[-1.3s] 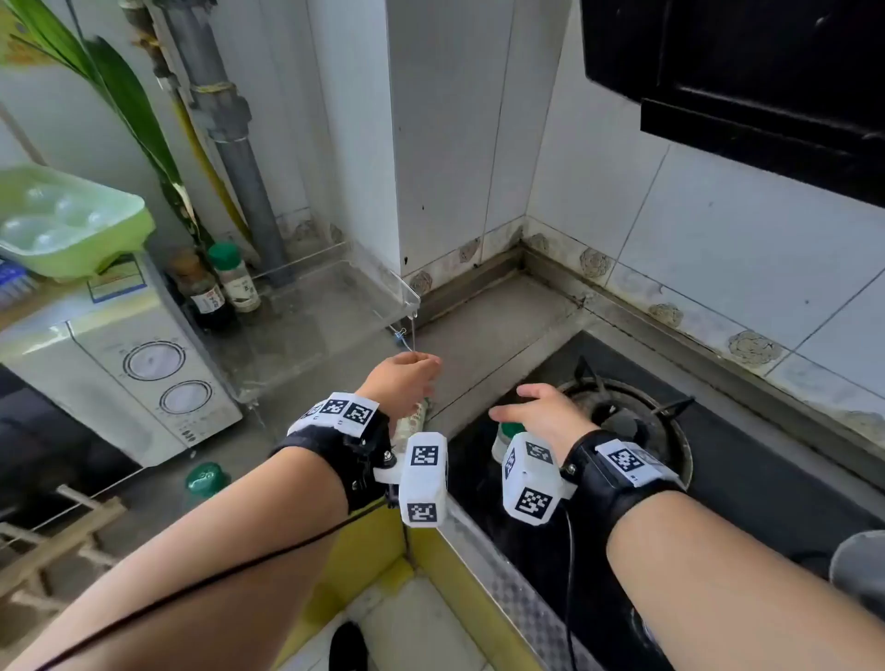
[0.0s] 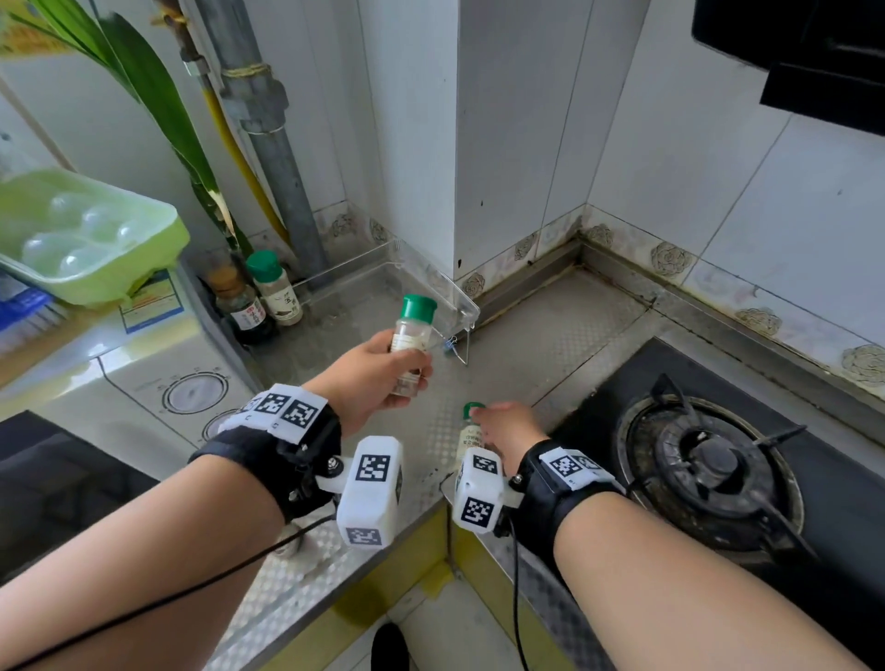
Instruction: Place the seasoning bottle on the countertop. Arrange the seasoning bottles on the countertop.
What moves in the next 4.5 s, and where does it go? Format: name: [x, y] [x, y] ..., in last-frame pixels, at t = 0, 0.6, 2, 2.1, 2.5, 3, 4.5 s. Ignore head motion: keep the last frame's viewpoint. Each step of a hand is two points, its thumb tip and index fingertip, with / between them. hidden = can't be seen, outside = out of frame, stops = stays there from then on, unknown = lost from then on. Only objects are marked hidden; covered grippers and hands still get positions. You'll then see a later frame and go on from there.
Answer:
green-capped seasoning bottle: [411, 344] [385, 332] [267, 276] [261, 270] [263, 277] [279, 279] [334, 267]
green-capped seasoning bottle: [472, 433] [472, 428] [313, 277] stops
left hand: [427, 357]/[429, 344] [399, 321]/[390, 325] [276, 263]/[255, 246] [267, 259]/[248, 239] [269, 267]/[252, 245] [292, 274]/[268, 246] [322, 333]/[324, 323]
right hand: [469, 415]/[471, 422] [457, 434]/[467, 434] [303, 290]/[311, 265] [301, 293]/[309, 267] [298, 292]/[304, 269] [305, 298]/[301, 271] [341, 295]/[355, 268]

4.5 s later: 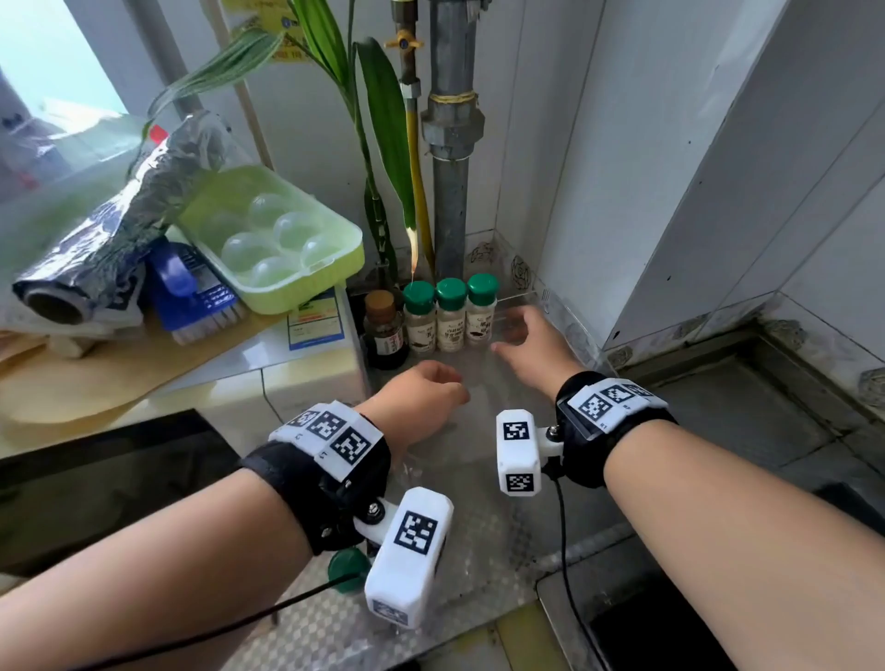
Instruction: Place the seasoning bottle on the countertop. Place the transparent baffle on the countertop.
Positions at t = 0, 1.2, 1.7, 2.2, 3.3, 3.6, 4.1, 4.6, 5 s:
green-capped seasoning bottle: [351, 573] [400, 576] [473, 495] [532, 338] [507, 302] stops
left hand: [464, 390]/[463, 374] [411, 564]/[391, 542] [479, 467]/[458, 451] [455, 435]/[451, 407] [463, 451]/[466, 400] [461, 467]/[455, 424] [436, 472]/[391, 459] [420, 451]/[396, 450] [402, 452]/[402, 449]
right hand: [483, 344]/[501, 315] [461, 533]/[459, 515] [473, 542]/[473, 496] [519, 359]/[528, 340] [522, 342]/[538, 312] [549, 419]/[597, 347] [593, 420]/[609, 398] [587, 411]/[605, 385] [603, 391]/[590, 389]

